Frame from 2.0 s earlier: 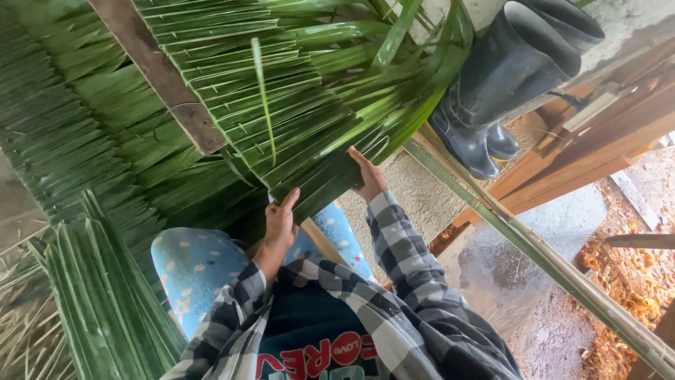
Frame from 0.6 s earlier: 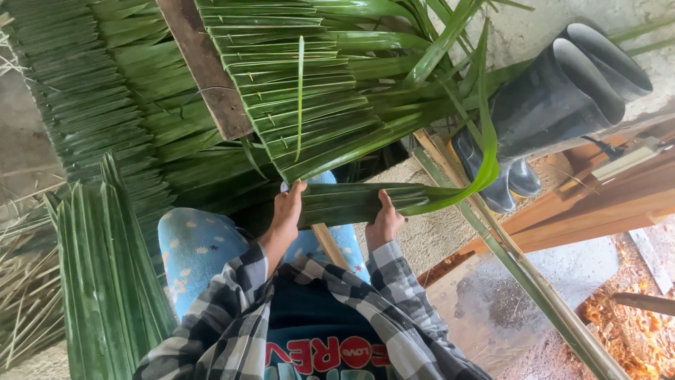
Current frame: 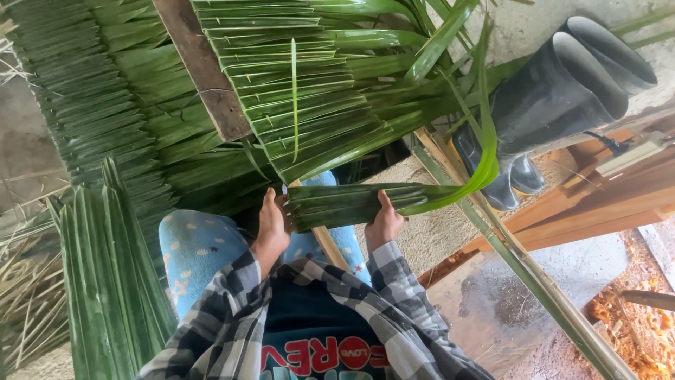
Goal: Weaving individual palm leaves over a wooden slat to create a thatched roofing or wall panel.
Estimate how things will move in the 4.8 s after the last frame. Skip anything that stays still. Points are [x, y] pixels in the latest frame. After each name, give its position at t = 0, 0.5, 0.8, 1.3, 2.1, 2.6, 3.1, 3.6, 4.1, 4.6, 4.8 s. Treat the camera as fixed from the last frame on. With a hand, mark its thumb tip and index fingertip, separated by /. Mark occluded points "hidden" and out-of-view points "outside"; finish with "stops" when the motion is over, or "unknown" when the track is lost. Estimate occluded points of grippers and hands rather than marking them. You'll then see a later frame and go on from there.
folded green palm leaf: [364, 204] [363, 202] [362, 203] [365, 200] [361, 195] [358, 195] [362, 194] [360, 195] [355, 195] [351, 174] [352, 167]
left hand: [270, 187]/[294, 191] [295, 183]/[285, 187] [296, 179]/[294, 186] [267, 182]/[299, 182] [302, 200]/[283, 203] [284, 198]/[287, 197] [313, 188]/[300, 182] [278, 187]/[291, 173] [272, 206]/[279, 206] [288, 191]/[291, 199] [279, 170]/[287, 185]
right hand: [382, 187]/[386, 195] [381, 185]/[388, 192] [383, 188]/[389, 193] [387, 185]/[391, 192] [384, 180]/[388, 186] [384, 179]/[388, 184] [383, 178]/[386, 185] [383, 181]/[387, 187] [379, 180]/[383, 186] [370, 156]/[375, 163] [380, 153]/[384, 156]

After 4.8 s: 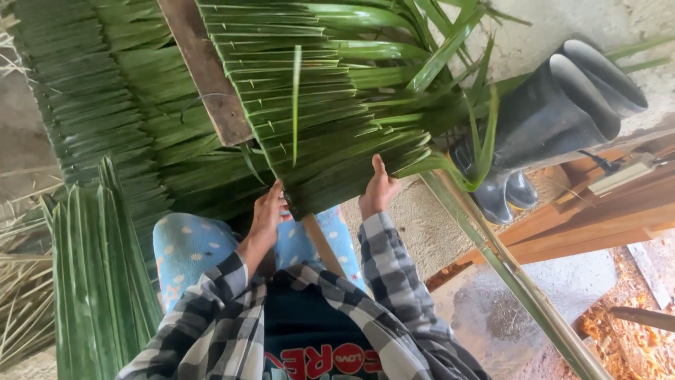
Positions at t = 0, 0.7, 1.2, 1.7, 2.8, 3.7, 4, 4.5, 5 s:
thin green stitching strip: [295, 104] [295, 104] [295, 104] [295, 104] [295, 104] [295, 104] [291, 126] [292, 154] [299, 162]
left hand: [280, 179]/[288, 193] [289, 184]/[292, 203] [289, 187]/[293, 197] [272, 179]/[283, 189] [302, 184]/[290, 193] [276, 70]/[303, 52] [257, 112]/[259, 111] [299, 171]/[288, 171] [304, 174]/[292, 176]
right hand: [381, 165]/[385, 167] [357, 170]/[365, 170] [358, 166]/[369, 166] [362, 162]/[373, 166] [322, 175]/[315, 187] [317, 184]/[318, 188] [312, 176]/[323, 187] stops

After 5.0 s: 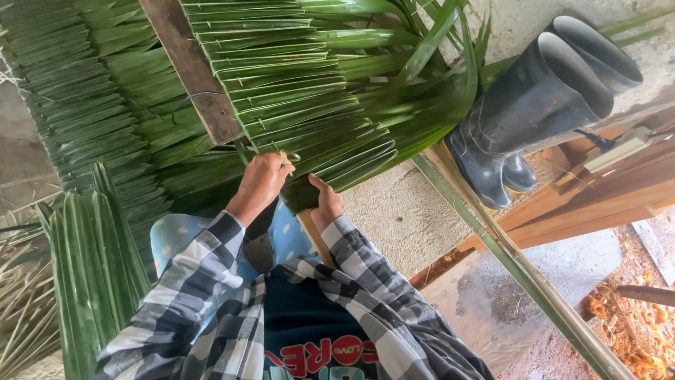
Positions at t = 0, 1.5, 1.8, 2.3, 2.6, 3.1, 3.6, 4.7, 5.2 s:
woven palm thatch panel on wooden slat: [295, 93] [295, 79] [294, 71] [293, 69] [294, 79] stops
thin green stitching strip: [288, 158] [300, 156] [308, 138] [300, 154] [288, 174] [294, 159] stops
left hand: [297, 170]/[285, 173] [274, 182]/[273, 184] [303, 176]/[308, 182] [284, 220]/[280, 195] [268, 192]/[269, 184] [291, 197]/[298, 193] [292, 195]/[298, 196] [290, 197]/[294, 196] [313, 167]/[304, 174]
right hand: [308, 172]/[318, 182] [312, 167]/[316, 178] [318, 154]/[322, 166] [314, 158]/[319, 168] [311, 157]/[316, 170] [310, 161]/[317, 174] stops

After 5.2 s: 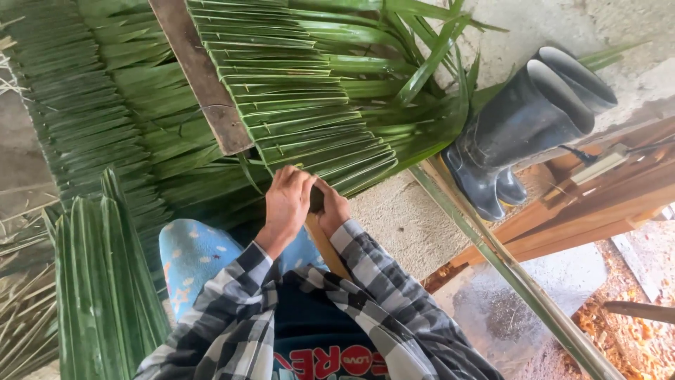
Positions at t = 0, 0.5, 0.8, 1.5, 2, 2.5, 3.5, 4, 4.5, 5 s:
woven palm thatch panel on wooden slat: [301, 97] [303, 97] [305, 96] [298, 94] [301, 83] [299, 93] [291, 71] [284, 73] [285, 78] [288, 81]
folded green palm leaf: [353, 179] [351, 178] [350, 178] [347, 183] [354, 180] [356, 184] [372, 187] [371, 195] stops
thin green stitching strip: [301, 171] [297, 174] [310, 204] [311, 212] [337, 189] stops
left hand: [317, 178]/[308, 183] [326, 188]/[333, 193] [373, 244]/[369, 251] [375, 245]/[379, 251] [294, 187]/[276, 179] [298, 184]/[295, 190] [196, 266]/[192, 264] [71, 353]/[72, 350] [137, 315]/[42, 317] [85, 335]/[7, 325]
right hand: [313, 173]/[319, 187] [311, 172]/[311, 181] [304, 166]/[305, 181] [301, 170]/[296, 186] [323, 220]/[308, 244] [326, 224]/[325, 251] [335, 204]/[321, 234] [330, 218]/[322, 244] stops

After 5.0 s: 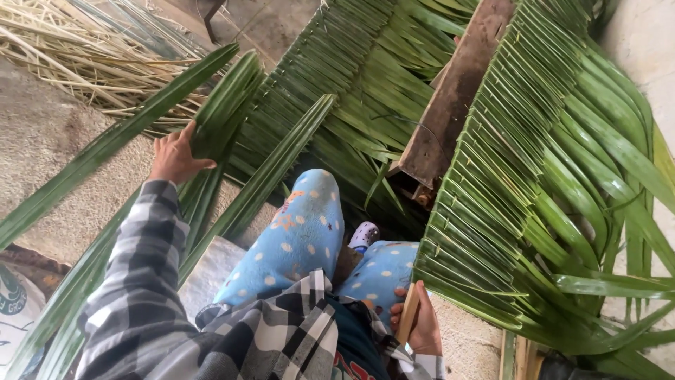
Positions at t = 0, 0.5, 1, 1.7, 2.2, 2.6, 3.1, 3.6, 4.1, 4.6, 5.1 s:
woven palm thatch panel on wooden slat: [517, 169] [515, 161] [517, 159] [517, 160] [519, 161] [520, 164] [520, 163] [520, 159] [524, 189] [524, 194] [515, 167]
long green palm leaf: [202, 142] [156, 126] [195, 181] [209, 186] [209, 186] [209, 186] [209, 186] [198, 187] [205, 170] [214, 160] [203, 184]
long green palm leaf: hidden hidden hidden [182, 129] [131, 127] [176, 148] [198, 171] [203, 173] [215, 154] [224, 145] [214, 169]
left hand: [214, 167]/[195, 116] [175, 137]/[150, 95] [238, 170]/[226, 129] [185, 135]/[168, 123] [155, 100]/[148, 84] [207, 139]/[181, 117] [242, 151]/[219, 140] [245, 161]/[222, 146] [236, 163]/[212, 146] [236, 142]/[217, 126] [239, 160]/[217, 159]

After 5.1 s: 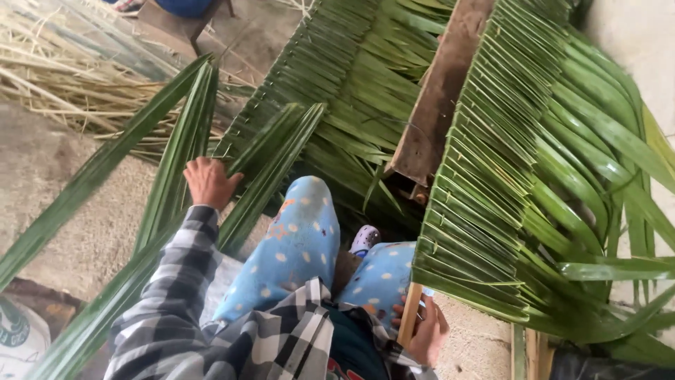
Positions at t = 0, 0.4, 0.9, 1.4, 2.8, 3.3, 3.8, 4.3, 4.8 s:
woven palm thatch panel on wooden slat: [512, 164] [512, 164] [513, 175] [514, 180] [516, 167] [517, 169] [520, 169] [514, 156] [520, 161]
long green palm leaf: [206, 201] [211, 207] [193, 206] [203, 205] [187, 200] [213, 202] [207, 181] [167, 210] [167, 210]
long green palm leaf: [216, 185] [221, 190] [209, 185] [222, 177] [203, 169] [239, 156] [244, 170] [247, 213] [217, 213]
left hand: [240, 174]/[219, 176] [255, 163]/[241, 154] [230, 170]/[217, 155] [268, 195]/[240, 162] [234, 166]/[210, 122] [252, 156]/[246, 125] [263, 173]/[255, 148] [321, 178]/[326, 141] [289, 154]/[287, 133]

